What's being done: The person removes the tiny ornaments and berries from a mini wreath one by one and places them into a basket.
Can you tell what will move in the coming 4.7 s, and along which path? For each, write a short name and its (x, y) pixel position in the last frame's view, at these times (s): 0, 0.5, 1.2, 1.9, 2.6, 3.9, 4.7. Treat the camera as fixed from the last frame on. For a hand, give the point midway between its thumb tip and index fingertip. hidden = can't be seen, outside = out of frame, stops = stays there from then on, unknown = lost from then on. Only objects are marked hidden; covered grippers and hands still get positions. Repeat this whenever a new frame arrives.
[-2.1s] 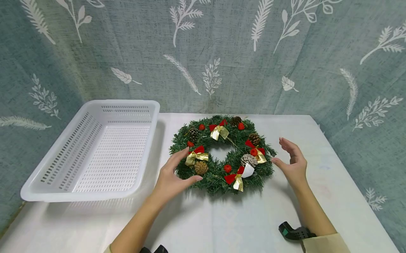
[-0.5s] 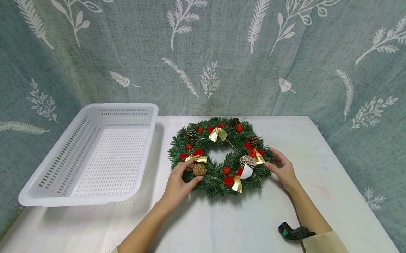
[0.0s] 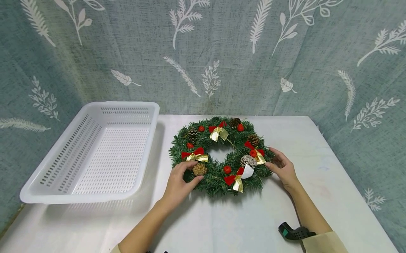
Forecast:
golden brown pine cone: (199, 169) (195, 165) (194, 164) (175, 155) (147, 146) (106, 138) (105, 141)
left hand: (195, 170) (191, 165) (190, 164) (172, 155) (143, 145) (103, 138) (101, 140)

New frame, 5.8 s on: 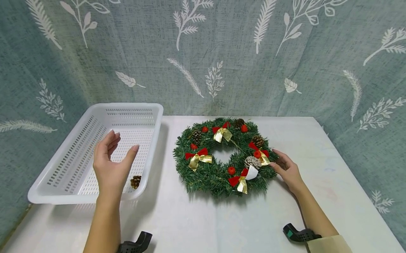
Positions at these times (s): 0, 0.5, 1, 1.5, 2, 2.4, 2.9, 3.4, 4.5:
left hand: (122, 140) (138, 141) (157, 139) (183, 139) (201, 140) (213, 147) (219, 155) (229, 164) (228, 170)

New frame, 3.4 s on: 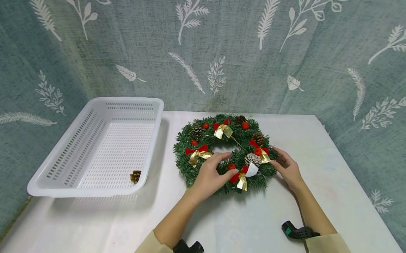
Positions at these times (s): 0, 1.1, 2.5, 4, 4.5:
small red berry ornament: (232, 167) (232, 167) (232, 164) (205, 146) (188, 139)
left hand: (229, 161) (228, 167) (229, 166) (202, 148) (186, 140)

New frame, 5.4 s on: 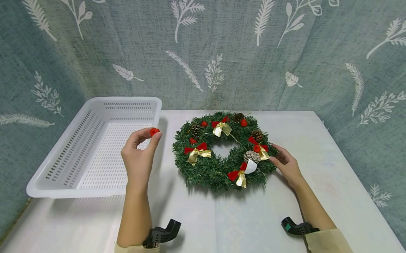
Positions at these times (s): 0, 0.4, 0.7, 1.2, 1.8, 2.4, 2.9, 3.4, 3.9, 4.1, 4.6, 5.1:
small red berry ornament: (154, 131) (134, 132) (122, 134) (112, 137) (143, 156) stops
left hand: (153, 131) (133, 132) (120, 134) (110, 135) (111, 133) (132, 129) (152, 130) (169, 133) (180, 135) (183, 137) (188, 140) (188, 142)

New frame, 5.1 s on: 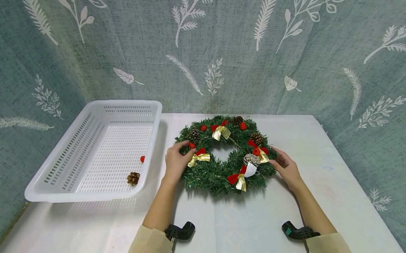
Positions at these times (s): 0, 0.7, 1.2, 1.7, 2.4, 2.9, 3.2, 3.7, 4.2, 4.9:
small red berry ornament: (192, 145) (192, 147) (192, 147) (191, 146) (189, 142) (185, 138) (183, 137) (179, 135) (168, 134) (135, 132)
left hand: (188, 145) (188, 146) (189, 146) (189, 145) (186, 141) (182, 138) (180, 136) (177, 135) (166, 133) (133, 130)

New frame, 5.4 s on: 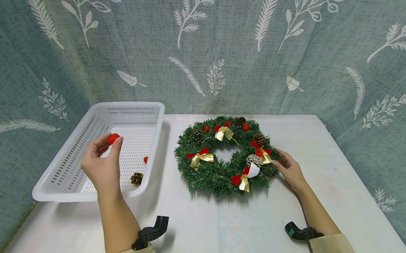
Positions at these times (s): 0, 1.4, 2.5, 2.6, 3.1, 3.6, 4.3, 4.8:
small red berry ornament: (114, 138) (111, 189) stops
left hand: (112, 135) (136, 129) (198, 133) (204, 134) (234, 142) (251, 155) (249, 160) (249, 160)

